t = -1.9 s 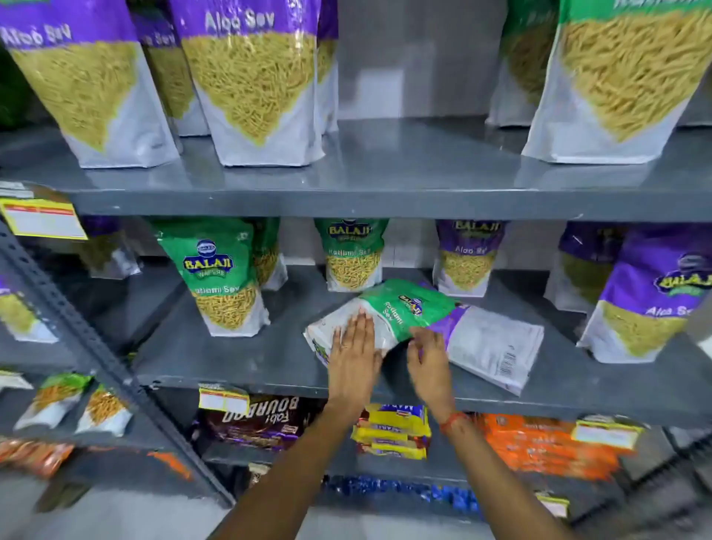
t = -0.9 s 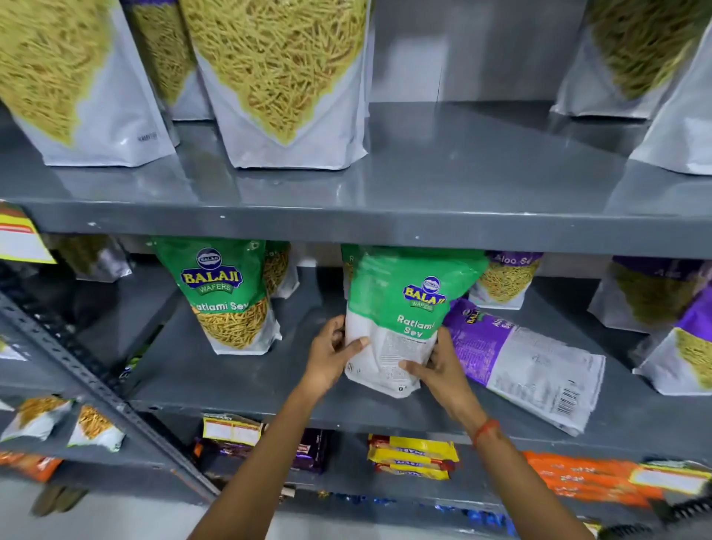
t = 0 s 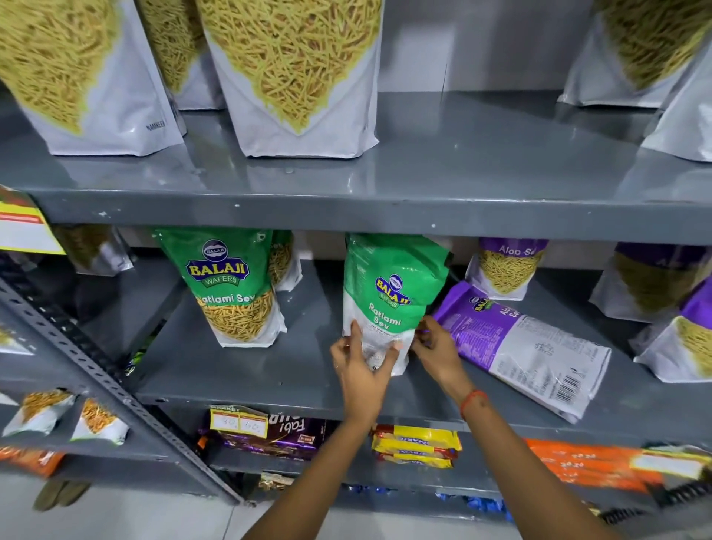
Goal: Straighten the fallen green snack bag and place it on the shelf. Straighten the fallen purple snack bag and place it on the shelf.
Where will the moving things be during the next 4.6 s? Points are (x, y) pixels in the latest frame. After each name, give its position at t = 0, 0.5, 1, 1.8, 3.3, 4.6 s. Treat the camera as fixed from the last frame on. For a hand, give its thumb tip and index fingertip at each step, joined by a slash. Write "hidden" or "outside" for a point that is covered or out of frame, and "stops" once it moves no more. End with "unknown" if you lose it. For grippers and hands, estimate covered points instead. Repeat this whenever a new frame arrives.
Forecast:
green Ratlami Sev snack bag: (386, 301) (379, 302) (375, 295) stops
purple Aloo Sev snack bag: (523, 349) (523, 349) (523, 349) (517, 346) (533, 303) (519, 302)
left hand: (396, 348)/(355, 321) (379, 339)/(359, 324) (338, 331)/(340, 321) (447, 357)/(417, 323) (574, 354)/(528, 326) (525, 349)/(503, 315)
right hand: (411, 339)/(407, 322) (411, 337)/(408, 314) (397, 339)/(404, 303) (480, 334)/(502, 310) (605, 319)/(563, 327) (544, 352)/(555, 321)

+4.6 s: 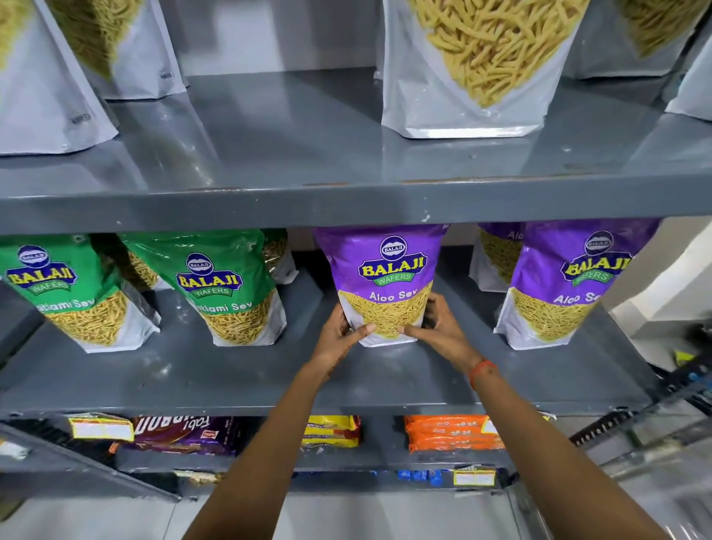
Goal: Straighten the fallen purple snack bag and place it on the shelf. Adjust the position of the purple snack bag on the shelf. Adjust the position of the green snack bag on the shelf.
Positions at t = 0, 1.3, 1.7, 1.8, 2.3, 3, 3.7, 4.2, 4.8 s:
purple Aloo Sev snack bag: (384, 284) (387, 273) (387, 273) (387, 273) (387, 273) (395, 297) (399, 317) (421, 321) (421, 321)
purple Aloo Sev snack bag: (570, 284) (560, 310) (569, 310) (572, 310) (609, 319) stops
left hand: (377, 330)/(363, 298) (547, 388)/(529, 353) (557, 391)/(533, 353) (561, 395)/(532, 352) (500, 340)/(447, 291) (375, 359)/(360, 333) (381, 392)/(360, 363) (300, 364)/(247, 312) (227, 349)/(223, 314)
right hand: (397, 331)/(414, 300) (587, 376)/(595, 338) (585, 382)/(604, 346) (589, 383)/(605, 347) (560, 337)/(563, 300) (416, 363)/(428, 339) (418, 394)/(433, 360) (333, 353)/(340, 321) (217, 333)/(259, 309)

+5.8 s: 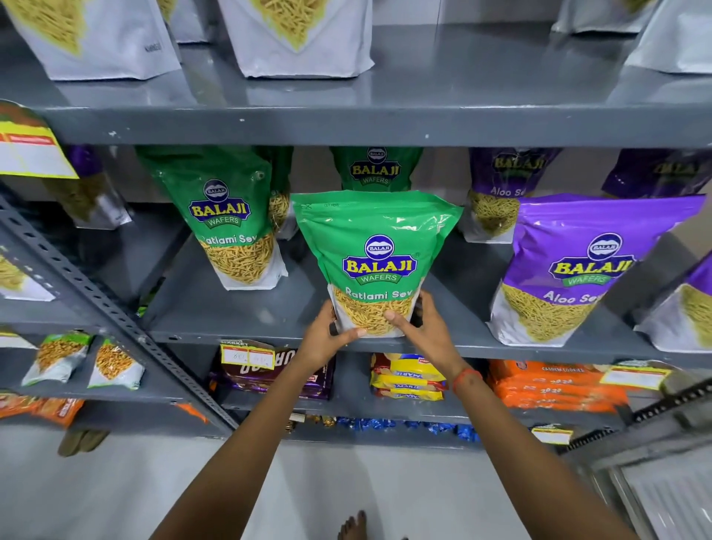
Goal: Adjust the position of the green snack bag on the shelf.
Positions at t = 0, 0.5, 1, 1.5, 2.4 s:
green Ratlami Sev snack bag: (222, 217) (222, 217) (222, 217) (240, 222) (218, 254)
left hand: (364, 331)/(349, 300) (366, 334)/(345, 298) (231, 267)/(191, 231) (224, 277)/(224, 266) (204, 316)/(203, 297)
right hand: (384, 312)/(404, 289) (389, 309)/(407, 285) (266, 250)/(289, 213) (243, 265)/(265, 248) (222, 310)/(251, 291)

